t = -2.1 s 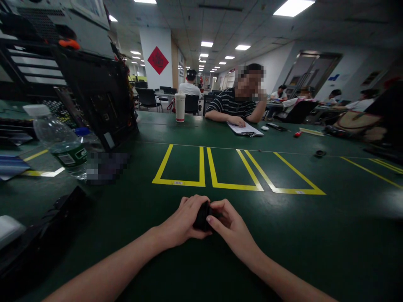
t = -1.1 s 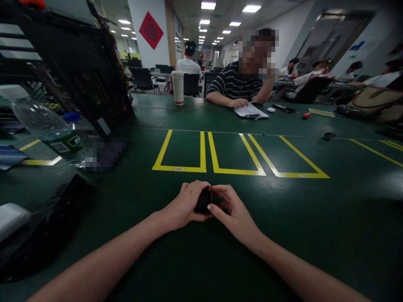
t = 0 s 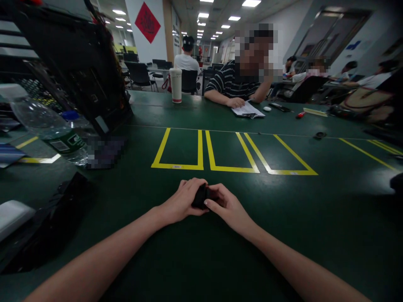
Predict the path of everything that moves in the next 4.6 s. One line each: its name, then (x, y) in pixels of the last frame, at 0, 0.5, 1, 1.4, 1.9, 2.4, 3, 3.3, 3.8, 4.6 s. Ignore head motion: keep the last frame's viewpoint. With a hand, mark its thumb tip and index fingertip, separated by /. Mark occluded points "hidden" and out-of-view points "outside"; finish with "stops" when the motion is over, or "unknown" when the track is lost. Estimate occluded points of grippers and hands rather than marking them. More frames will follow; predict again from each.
right hand: (207, 203)/(205, 192) (207, 204)/(205, 192) (207, 201)/(205, 192) (207, 201)/(206, 189) (207, 202)/(206, 189) (208, 201)/(206, 190) (208, 202)/(205, 190) (208, 204)/(206, 193) (207, 206)/(205, 193) (211, 201)/(213, 186)

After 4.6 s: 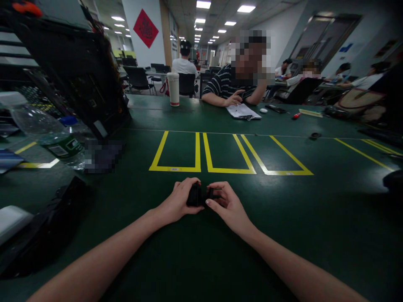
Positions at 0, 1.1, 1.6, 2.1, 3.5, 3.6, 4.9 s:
right hand: (207, 202)/(209, 188) (203, 200)/(199, 195) (204, 201)/(200, 194) (202, 204)/(200, 194) (203, 201)/(201, 193) (203, 204)/(200, 198) (203, 202)/(202, 193)

